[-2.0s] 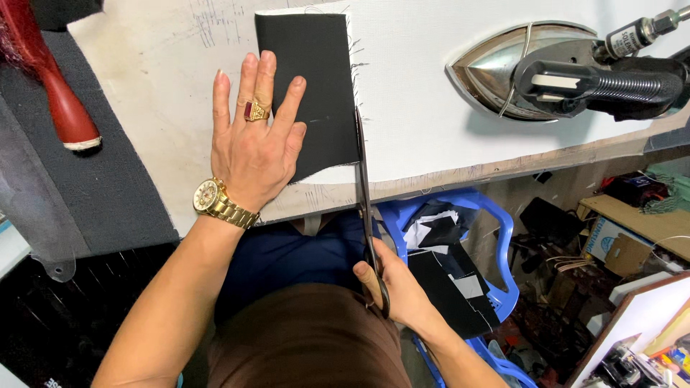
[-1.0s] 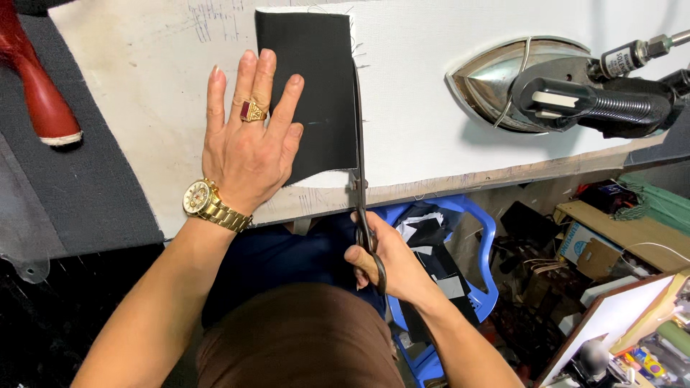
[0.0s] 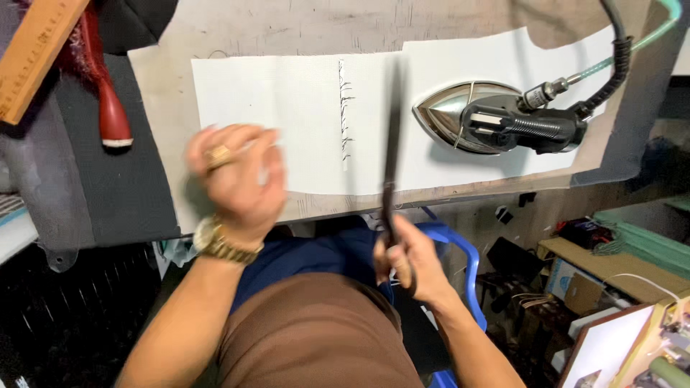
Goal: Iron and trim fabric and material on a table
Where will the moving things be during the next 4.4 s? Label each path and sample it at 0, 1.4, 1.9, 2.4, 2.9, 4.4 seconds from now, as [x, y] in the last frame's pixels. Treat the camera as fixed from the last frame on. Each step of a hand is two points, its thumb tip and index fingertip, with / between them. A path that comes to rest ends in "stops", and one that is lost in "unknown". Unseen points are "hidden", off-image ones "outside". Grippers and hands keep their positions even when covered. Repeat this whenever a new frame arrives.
large dark tailor's scissors: [390, 183] [614, 106] stops
steam iron with black handle: [491, 119] [470, 121] [299, 90] [241, 62] [243, 62] [234, 49]
left hand: [269, 145]/[267, 139] [176, 165]/[175, 156] [112, 188]/[105, 173] [93, 187]/[94, 171] [94, 187]/[97, 171] [124, 185]/[126, 174]
right hand: [395, 249]/[374, 232] [459, 141]/[473, 114] [259, 118]/[276, 84] [180, 84]/[195, 44] [187, 87]/[213, 49] [163, 75]/[203, 29]

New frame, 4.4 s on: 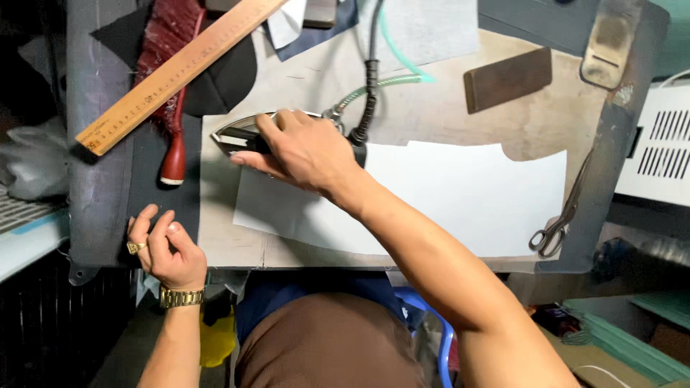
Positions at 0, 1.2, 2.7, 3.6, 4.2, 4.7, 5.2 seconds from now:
steam iron with black handle: [282, 138] [336, 153] [294, 172] [437, 205] [443, 216] [416, 235] [427, 185]
flat dark brown pressing block: [508, 80] [508, 80] [382, 212] [336, 195] [307, 172] [302, 169] [302, 169]
grey square interfacing sheet: [423, 30] [444, 149] [435, 205] stops
left hand: [171, 225]/[173, 215] [395, 230]/[392, 214] [394, 256]/[401, 232] [357, 232]/[360, 211] [344, 220]/[342, 199] [336, 218]/[331, 196] [329, 217]/[327, 198]
right hand: [241, 159]/[273, 132] [494, 151]/[494, 149] [351, 216]/[348, 194] [443, 199]/[462, 209] [437, 231]/[455, 225] [404, 245]/[424, 240] [428, 184]/[454, 184]

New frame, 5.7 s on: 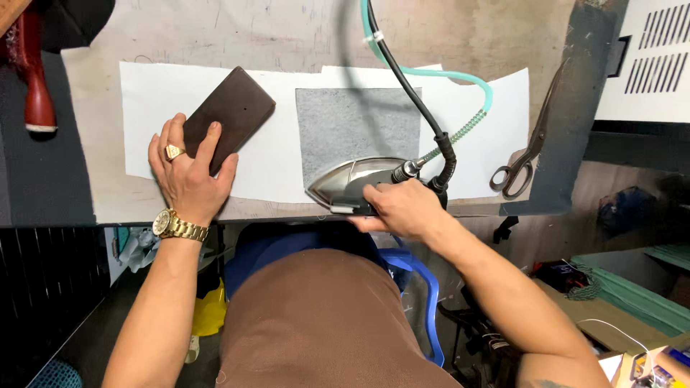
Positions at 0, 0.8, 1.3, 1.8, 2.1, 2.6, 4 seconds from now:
steam iron with black handle: [369, 189] [387, 135] [413, 193] [484, 209] [467, 182] [239, 118] [166, 79]
flat dark brown pressing block: [229, 116] [287, 125] [335, 129] [403, 124] [357, 176] [51, 173] [38, 181]
left hand: [235, 152]/[217, 125] [290, 156]/[278, 131] [328, 161]/[325, 135] [390, 156]/[392, 127] [348, 200]/[345, 176] [91, 196]/[48, 182] [66, 206]/[21, 194]
right hand: [354, 220]/[379, 202] [382, 169]/[404, 153] [417, 230]/[437, 212] [492, 237]/[522, 229] [477, 192]/[505, 195] [179, 134]/[218, 115] [51, 72]/[111, 59]

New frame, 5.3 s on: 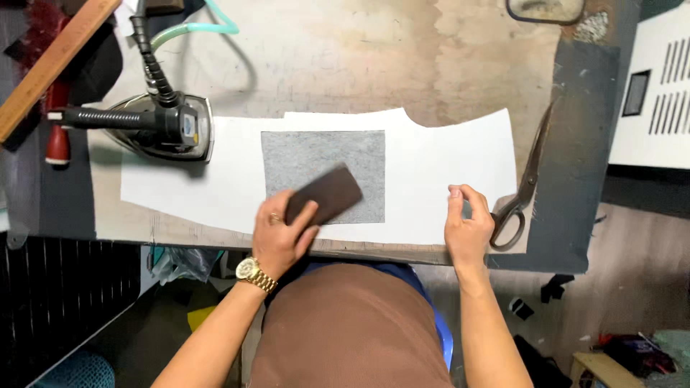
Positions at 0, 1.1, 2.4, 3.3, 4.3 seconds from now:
flat dark brown pressing block: [321, 198] [316, 224] [313, 111] [286, 20] [286, 20]
grey square interfacing sheet: [323, 172] [437, 136] [437, 69] outside outside
left hand: [317, 224]/[315, 204] [311, 249]/[303, 226] [306, 146]/[297, 113] [274, 214]/[273, 195] outside
right hand: [453, 190]/[448, 185] [439, 165]/[454, 147] [393, 184]/[401, 171] [403, 32]/[417, 5] [376, 155]/[373, 149]

